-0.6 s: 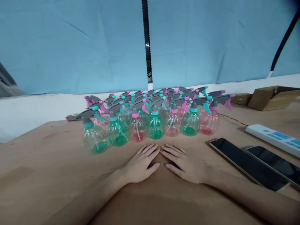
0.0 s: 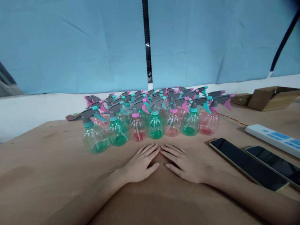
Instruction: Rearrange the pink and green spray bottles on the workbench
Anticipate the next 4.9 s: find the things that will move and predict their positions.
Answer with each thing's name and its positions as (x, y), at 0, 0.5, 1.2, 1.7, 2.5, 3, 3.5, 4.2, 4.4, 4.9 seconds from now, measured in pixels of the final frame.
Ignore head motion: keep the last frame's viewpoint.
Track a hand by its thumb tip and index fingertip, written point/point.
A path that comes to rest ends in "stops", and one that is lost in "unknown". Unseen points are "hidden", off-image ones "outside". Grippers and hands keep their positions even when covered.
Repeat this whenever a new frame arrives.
pink spray bottle with grey head: hidden hidden (188, 99) (198, 73) (157, 139) (158, 140) (161, 142) (160, 145) stops
right hand: (167, 167)/(160, 151) (166, 164)/(159, 154) (165, 161)/(159, 156) (166, 161)/(159, 155) (173, 153)/(169, 145) stops

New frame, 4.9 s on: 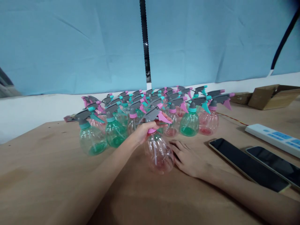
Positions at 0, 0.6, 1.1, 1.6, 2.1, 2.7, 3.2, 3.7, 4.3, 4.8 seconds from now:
pink spray bottle with grey head: (157, 146) (158, 146) (156, 145) (157, 145) (157, 144) (176, 152) (202, 130) (195, 124) (190, 122) (190, 122)
left hand: (159, 128)/(170, 118) (158, 128)/(167, 123) (157, 127)/(167, 117) (157, 127)/(165, 121) (156, 126)/(164, 119) (184, 136)/(179, 114) (163, 166)/(167, 156) (164, 166)/(168, 156) (164, 166)/(169, 157) (155, 170)/(159, 153)
right hand: (172, 155)/(166, 146) (172, 155)/(166, 146) (172, 155)/(167, 147) (172, 155)/(167, 147) (173, 154)/(166, 146) (168, 163)/(172, 134) (194, 133)/(202, 119) (189, 126)/(195, 117) (188, 136)/(196, 118) (163, 164)/(157, 150)

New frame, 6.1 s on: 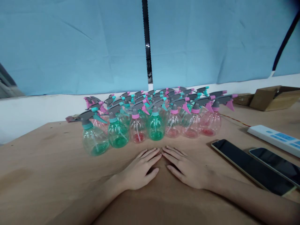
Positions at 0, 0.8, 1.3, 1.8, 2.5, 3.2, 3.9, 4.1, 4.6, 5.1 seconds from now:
pink spray bottle with grey head: (211, 103) (211, 103) (210, 104) (221, 53) (157, 146) stops
left hand: (158, 170)/(162, 155) (154, 164)/(161, 163) (154, 165)/(161, 162) (153, 164)/(160, 155) (143, 161)/(147, 139) unknown
right hand: (168, 167)/(161, 153) (216, 86)/(212, 82) (217, 83)/(222, 87) (278, 3)/outside (169, 122)/(165, 110) (172, 159)/(165, 151) stops

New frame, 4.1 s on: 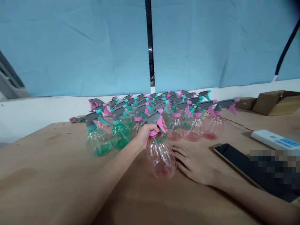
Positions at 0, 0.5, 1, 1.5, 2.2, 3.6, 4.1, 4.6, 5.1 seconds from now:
pink spray bottle with grey head: (159, 151) (160, 151) (160, 151) (160, 151) (160, 151) (237, 125) (225, 124) (214, 124) (214, 124)
left hand: (159, 131)/(164, 124) (160, 132)/(169, 120) (160, 132)/(165, 125) (161, 131)/(170, 122) (162, 132)/(168, 126) (159, 170)/(165, 164) (159, 170)/(166, 164) (159, 170)/(165, 162) (160, 171)/(162, 154)
right hand: (176, 163)/(168, 154) (176, 163)/(168, 154) (176, 163)/(168, 154) (176, 163)/(168, 153) (176, 163)/(167, 153) (225, 130)/(231, 119) unknown

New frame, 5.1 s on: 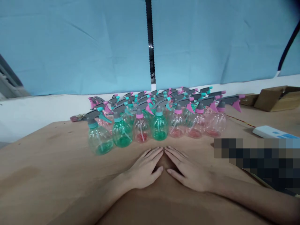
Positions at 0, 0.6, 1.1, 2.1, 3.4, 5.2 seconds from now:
green spray bottle with grey head: (113, 105) (113, 105) (113, 105) (113, 105) hidden (164, 145)
right hand: (170, 172)/(165, 151) (173, 165)/(165, 151) (173, 165)/(165, 152) (173, 165)/(166, 153) (173, 165)/(165, 157) (177, 158)/(170, 149)

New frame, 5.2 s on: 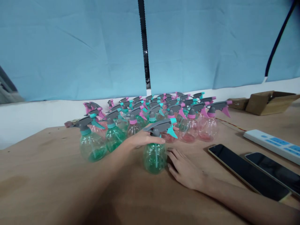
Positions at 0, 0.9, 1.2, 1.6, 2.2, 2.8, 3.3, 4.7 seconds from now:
green spray bottle with grey head: (155, 151) (152, 152) (153, 150) (154, 151) (152, 149) (153, 149) (154, 149) (111, 168)
left hand: (166, 142)/(171, 125) (154, 136)/(161, 125) (155, 134)/(163, 126) (156, 133)/(163, 128) (153, 131)/(160, 121) (154, 132)/(161, 128) (156, 133)/(163, 123) (120, 150)/(116, 145)

